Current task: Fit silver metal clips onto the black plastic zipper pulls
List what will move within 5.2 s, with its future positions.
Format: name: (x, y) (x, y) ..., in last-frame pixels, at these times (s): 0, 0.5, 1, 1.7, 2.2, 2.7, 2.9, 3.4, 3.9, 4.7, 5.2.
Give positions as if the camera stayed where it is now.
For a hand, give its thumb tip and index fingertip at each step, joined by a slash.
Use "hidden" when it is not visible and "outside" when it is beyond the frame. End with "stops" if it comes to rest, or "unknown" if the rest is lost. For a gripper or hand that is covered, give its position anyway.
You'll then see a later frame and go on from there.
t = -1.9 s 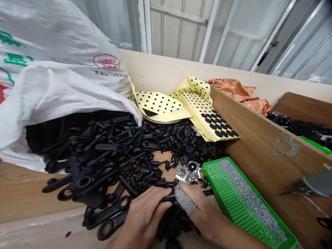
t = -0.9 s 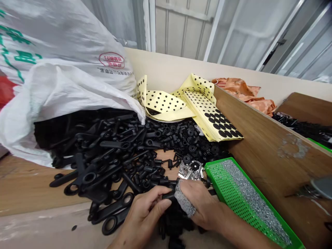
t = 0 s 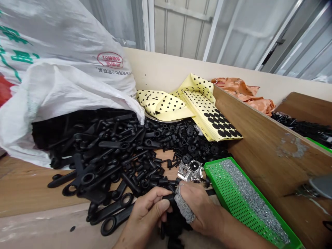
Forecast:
black plastic cylindrical part: (170, 199) (169, 199) (172, 200) (172, 201) (174, 205) (173, 201) (174, 201) (179, 208) (173, 201) (173, 199) (169, 199)
left hand: (171, 199)/(173, 198) (169, 202)/(173, 200) (166, 204)/(173, 198) (173, 201)/(174, 202) (168, 211)/(176, 206) (171, 202)/(175, 197) (172, 203)/(175, 197) (175, 214)/(184, 206) (175, 205)/(178, 199) (170, 203)/(177, 195) (170, 203)/(176, 198)
right hand: (181, 206)/(181, 209) (181, 206)/(187, 210) (183, 202)/(187, 209) (182, 211)/(184, 213) (183, 204)/(186, 213) (185, 206)/(188, 213) (185, 209)/(189, 212) (191, 206)/(197, 215) (186, 206)/(187, 213) (183, 197)/(182, 207) (182, 205)/(179, 208)

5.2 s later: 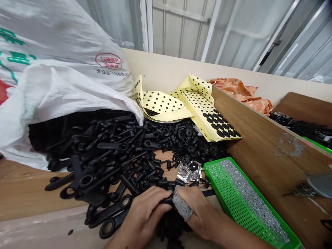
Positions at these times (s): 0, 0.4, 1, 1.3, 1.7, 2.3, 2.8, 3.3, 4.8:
black plastic cylindrical part: (169, 200) (168, 199) (162, 186) (161, 187) (165, 193) (168, 201) (167, 201) (167, 199) (166, 196)
left hand: (169, 205)/(175, 199) (169, 204)/(175, 199) (161, 190)/(167, 183) (161, 191)/(166, 185) (163, 198)/(170, 191) (167, 203)/(174, 203) (167, 203)/(174, 201) (169, 202)/(171, 203) (164, 200)/(171, 195)
right hand: (182, 206)/(178, 209) (182, 204)/(179, 210) (175, 187)/(174, 192) (178, 195)/(176, 196) (178, 198)/(179, 202) (184, 212)/(179, 207) (182, 213)/(180, 214) (181, 205)/(181, 208) (182, 202)/(178, 206)

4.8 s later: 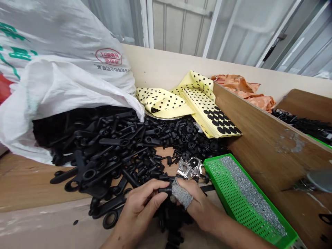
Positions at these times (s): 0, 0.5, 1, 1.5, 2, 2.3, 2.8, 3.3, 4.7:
black plastic cylindrical part: (166, 190) (164, 187) (147, 168) hidden hidden hidden hidden hidden hidden
left hand: (164, 193)/(170, 188) (163, 189)/(168, 185) (148, 171)/(150, 168) (148, 161)/(153, 159) (167, 155)/(172, 154) (169, 153)/(169, 159) (169, 142)/(171, 144) (169, 141)/(173, 144) (176, 156)/(179, 155)
right hand: (181, 195)/(177, 200) (177, 191)/(175, 198) (180, 162)/(176, 163) (168, 159)/(164, 157) (172, 156)/(172, 159) (179, 159)/(178, 162) (188, 159)/(188, 159) (189, 154)/(186, 155) (191, 167)/(190, 169)

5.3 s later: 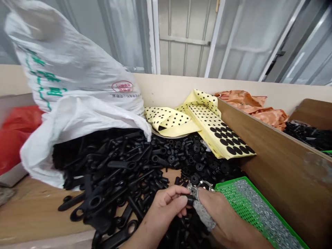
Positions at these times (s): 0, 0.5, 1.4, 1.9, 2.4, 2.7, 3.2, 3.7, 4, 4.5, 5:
black plastic cylindrical part: (189, 199) (185, 207) (155, 200) hidden hidden hidden hidden hidden hidden hidden hidden
small black plastic insert: hidden hidden hidden (174, 180) (180, 178) (182, 176) (185, 173) hidden hidden hidden hidden
left hand: (187, 197)/(190, 195) (184, 209)/(190, 203) (158, 200)/(164, 198) (169, 186)/(174, 186) (181, 175)/(180, 176) (181, 172)/(180, 172) (179, 171)/(182, 172) (180, 169)/(180, 163) (178, 167)/(177, 168) (174, 172)/(180, 172) (175, 174)/(180, 174)
right hand: (198, 208)/(193, 211) (197, 219)/(191, 221) (193, 189)/(189, 190) (185, 190)/(180, 186) (189, 183)/(186, 184) (195, 185)/(190, 187) (201, 183)/(194, 182) (206, 185)/(197, 181) stops

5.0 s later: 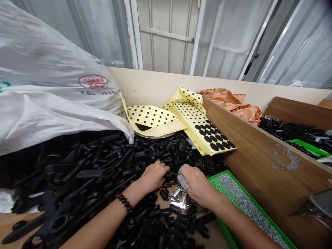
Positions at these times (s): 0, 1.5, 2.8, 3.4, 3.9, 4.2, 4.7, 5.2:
black plastic cylindrical part: (167, 174) (164, 200) (134, 206) hidden hidden hidden hidden hidden
black plastic cylindrical part: hidden hidden hidden hidden (155, 178) (160, 185) (161, 194) (160, 208)
left hand: (161, 176)/(167, 176) (167, 203)/(171, 201) (134, 207)/(140, 203) (161, 177)/(161, 174) (155, 182)/(161, 178) (160, 191)/(163, 183) (162, 197)/(163, 189) (159, 213)/(166, 207)
right hand: (193, 185)/(184, 182) (177, 203)/(181, 214) (174, 196)/(168, 193) (169, 189)/(165, 185) (172, 183)/(170, 185) (171, 186)/(168, 186) (171, 192)/(166, 197) (179, 213)/(170, 219)

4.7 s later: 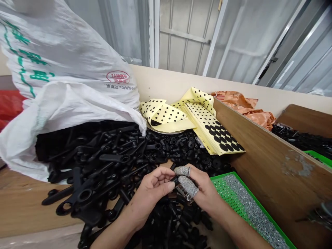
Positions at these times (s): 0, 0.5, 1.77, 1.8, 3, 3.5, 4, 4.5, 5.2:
black plastic cylindrical part: (174, 181) (171, 194) (174, 213) (174, 213) (158, 201) hidden hidden hidden hidden
black plastic cylindrical part: hidden hidden hidden hidden hidden hidden hidden (177, 169) (180, 191)
left hand: (176, 184)/(175, 177) (171, 198)/(177, 194) (177, 219)/(181, 217) (176, 219)/(180, 217) (155, 203)/(159, 198) (143, 188)/(146, 185) (176, 167)/(176, 162) (176, 171)/(180, 171) (182, 196)/(184, 191)
right hand: (183, 180)/(178, 184) (188, 200)/(181, 204) (189, 223)/(185, 226) (189, 224)/(185, 227) (180, 195)/(179, 202) (176, 187)/(171, 184) (189, 175)/(183, 175) (192, 165)/(190, 162) (198, 202)/(195, 205)

